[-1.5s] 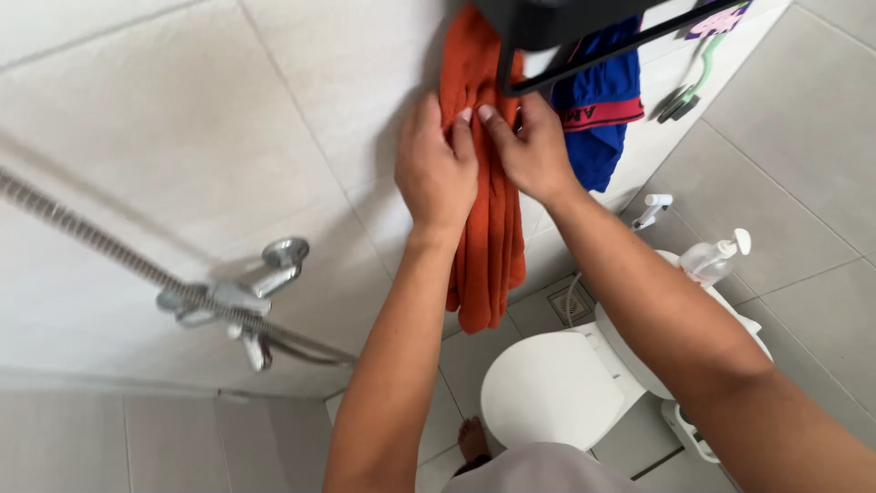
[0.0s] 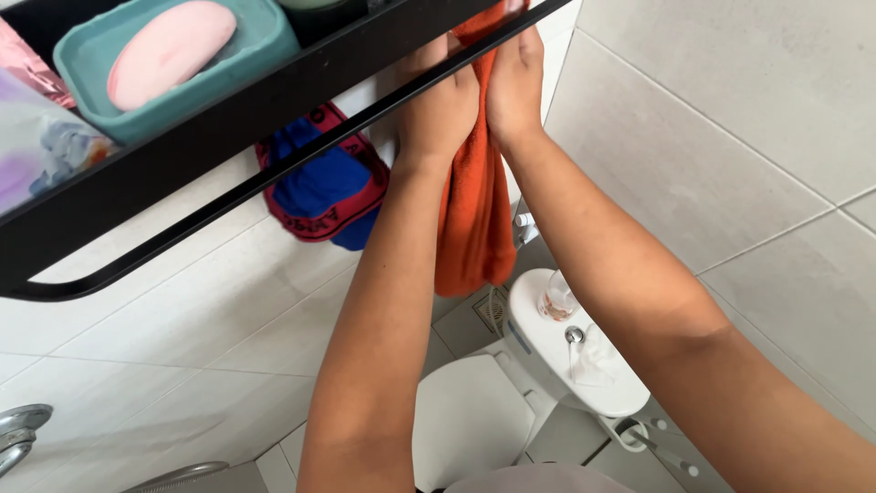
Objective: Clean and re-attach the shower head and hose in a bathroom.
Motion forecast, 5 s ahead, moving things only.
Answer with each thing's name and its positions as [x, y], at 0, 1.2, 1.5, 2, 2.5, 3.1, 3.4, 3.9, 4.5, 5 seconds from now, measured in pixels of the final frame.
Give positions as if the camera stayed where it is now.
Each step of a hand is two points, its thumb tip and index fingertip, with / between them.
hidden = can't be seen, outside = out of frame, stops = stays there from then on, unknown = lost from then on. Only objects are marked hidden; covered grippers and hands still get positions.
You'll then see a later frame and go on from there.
orange towel: [474, 178] [444, 277] stops
metal shower hose: [178, 475] [178, 475] [178, 475] [178, 475] [178, 475] [178, 475] [178, 475] outside outside outside
left hand: [453, 45]/[456, 8] outside outside outside outside outside unknown
right hand: [516, 7]/outside [211, 401]/[198, 404] outside outside outside outside unknown

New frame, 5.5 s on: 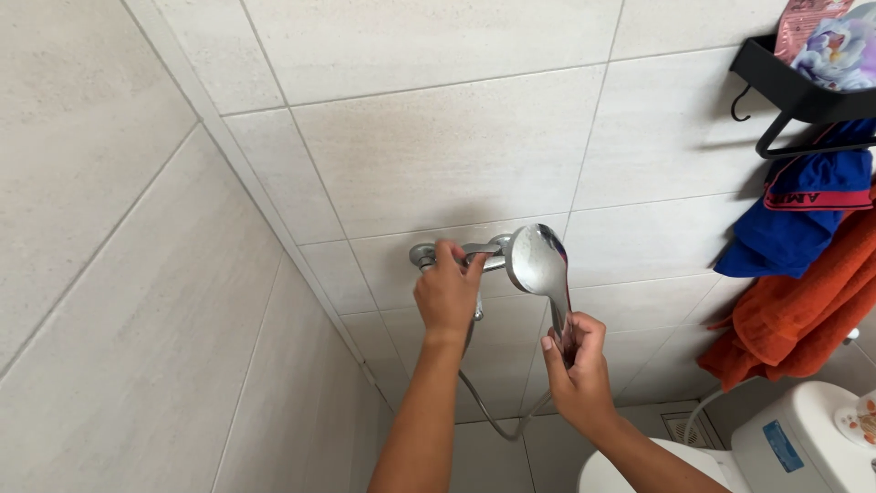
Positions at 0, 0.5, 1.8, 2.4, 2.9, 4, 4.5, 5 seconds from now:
chrome shower head: [550, 281] [576, 324] outside outside outside outside outside outside
metal shower hose: [501, 433] [513, 445] outside outside outside outside outside outside
left hand: [485, 259]/[460, 255] [452, 318]/[429, 307] outside outside outside outside outside outside
right hand: [546, 341]/[566, 321] [569, 378]/[580, 358] outside outside outside outside outside outside

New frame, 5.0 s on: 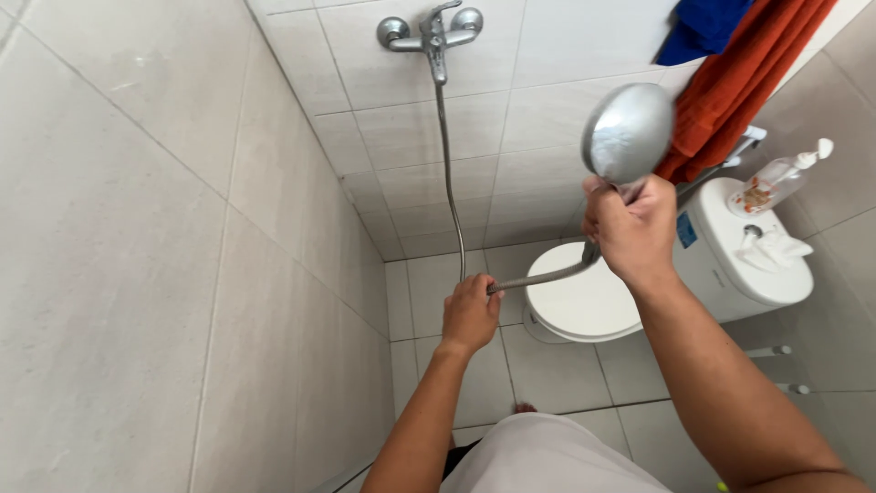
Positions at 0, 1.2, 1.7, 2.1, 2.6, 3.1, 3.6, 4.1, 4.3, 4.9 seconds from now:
chrome shower head: [624, 157] [557, 208] [595, 204] [574, 207] [598, 214] [604, 206] [591, 209] [618, 180] [608, 179] [559, 207]
metal shower hose: [463, 271] [467, 246] [451, 259] [453, 252] [443, 266] [467, 256] [477, 279] [485, 277] [479, 262] [441, 246]
left hand: [498, 292]/[491, 286] [474, 249]/[475, 238] [458, 262]/[461, 262] [463, 263]/[465, 253] [479, 281]/[473, 270] [502, 268]/[492, 268] [549, 284]/[541, 278] [522, 297]/[515, 296] [502, 289]/[496, 283] [458, 242]/[463, 246]
right hand: [596, 180]/[604, 220] [545, 235]/[559, 250] [565, 227]/[576, 259] [564, 227]/[578, 254] [573, 232]/[586, 261] [575, 229]/[588, 256] [563, 233]/[578, 256] [587, 204]/[594, 236] [579, 202]/[589, 239] [547, 231]/[562, 252]

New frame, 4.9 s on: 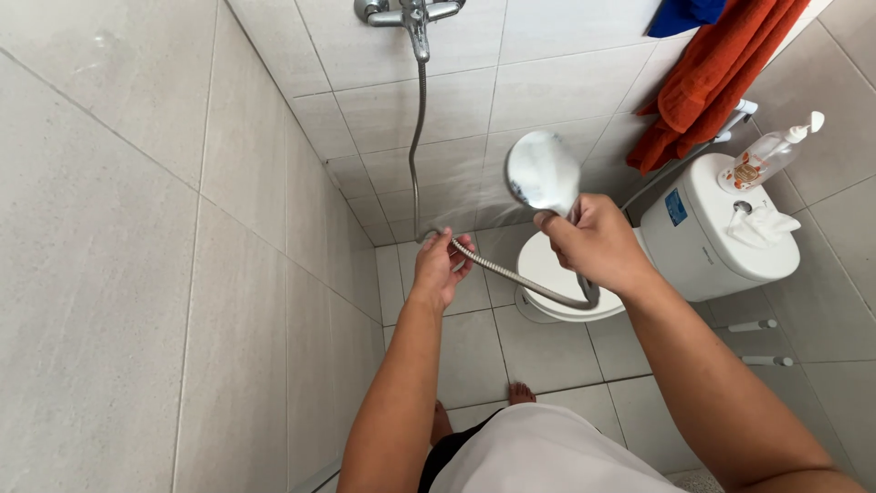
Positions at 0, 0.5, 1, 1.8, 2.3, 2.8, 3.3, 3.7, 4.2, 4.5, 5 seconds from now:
chrome shower head: [552, 192] [579, 197] [530, 199] [484, 218] [442, 154] [424, 124] [427, 113] [424, 112] [423, 112] [428, 111] [433, 117]
metal shower hose: [431, 234] [459, 243] [454, 242] [447, 153] [420, 93] [448, 183] [435, 132] [424, 90] [444, 160] [435, 156] [421, 149]
left hand: [449, 228]/[455, 232] [471, 242]/[471, 245] [511, 255]/[524, 235] [466, 231]/[483, 253] [430, 169]/[454, 189] [417, 160]/[434, 171] [418, 143]/[440, 156] [419, 113]/[428, 120] [430, 127]/[429, 128] [434, 142]/[430, 138] [446, 158]/[441, 156]
right hand: [540, 217]/[555, 239] [558, 218]/[580, 246] [519, 225]/[533, 249] [522, 153]/[495, 143] [458, 34]/[436, 8] [451, 56]/[425, 2] [425, 99]/[425, 93] [429, 105]/[428, 104] [427, 93]/[423, 91] [426, 104]/[426, 87] [419, 119]/[424, 111]

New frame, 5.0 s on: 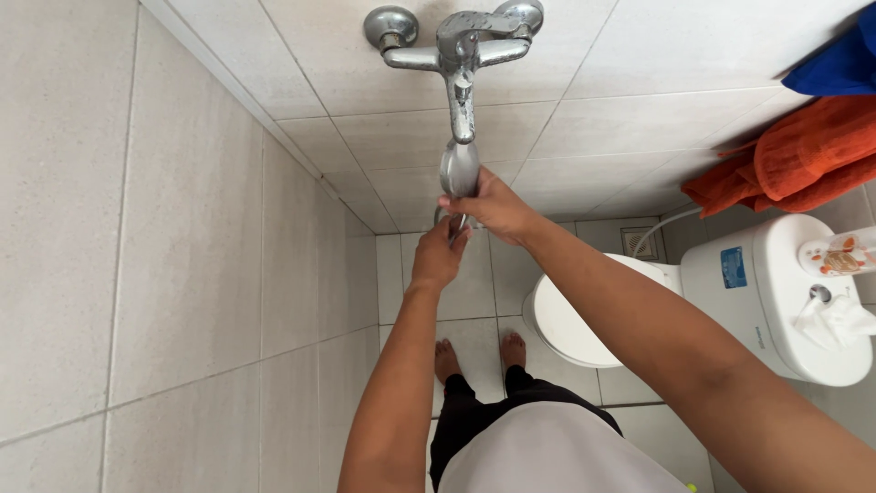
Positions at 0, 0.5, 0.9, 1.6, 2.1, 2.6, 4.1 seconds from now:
metal shower hose: [438, 216] [469, 233] hidden hidden [466, 257] hidden [462, 263]
left hand: [469, 234]/[463, 226] [467, 215]/[458, 207] [462, 223]/[453, 217] [458, 236]/[449, 226] [466, 220]/[457, 213] [463, 209]/[452, 205] [467, 191]/[461, 179]
right hand: [441, 202]/[448, 180] [451, 187]/[444, 176] [455, 186]/[456, 157] [442, 206]/[436, 191] [460, 165]/[452, 169] [449, 190]/[447, 158] [501, 84]/[515, 19]

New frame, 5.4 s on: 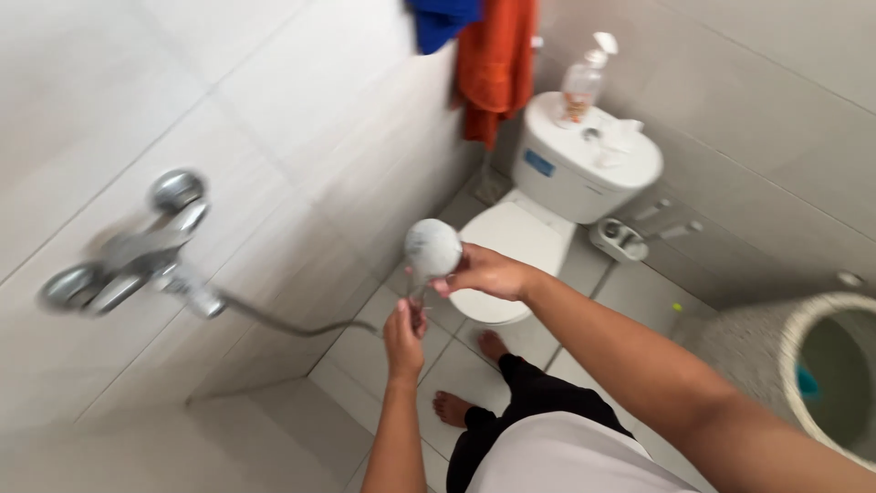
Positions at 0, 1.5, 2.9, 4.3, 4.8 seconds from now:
chrome shower head: [428, 262] [516, 199] [279, 370] [249, 401] [260, 384]
metal shower hose: [308, 331] [361, 271] [256, 314] [298, 389] [349, 369]
chrome faucet lever: [153, 242] hidden [150, 231] [162, 222] [162, 222]
white wipe cloth: [617, 141] [614, 142] [154, 297] [231, 362] [244, 350]
left hand: [400, 302]/[421, 311] [524, 230]/[517, 245] [328, 396]/[330, 396] [298, 421]/[300, 419] [307, 405]/[308, 404]
right hand: [436, 289]/[415, 253] [596, 193]/[598, 176] [130, 256]/[173, 278] [211, 322]/[225, 336] [220, 306]/[243, 325]

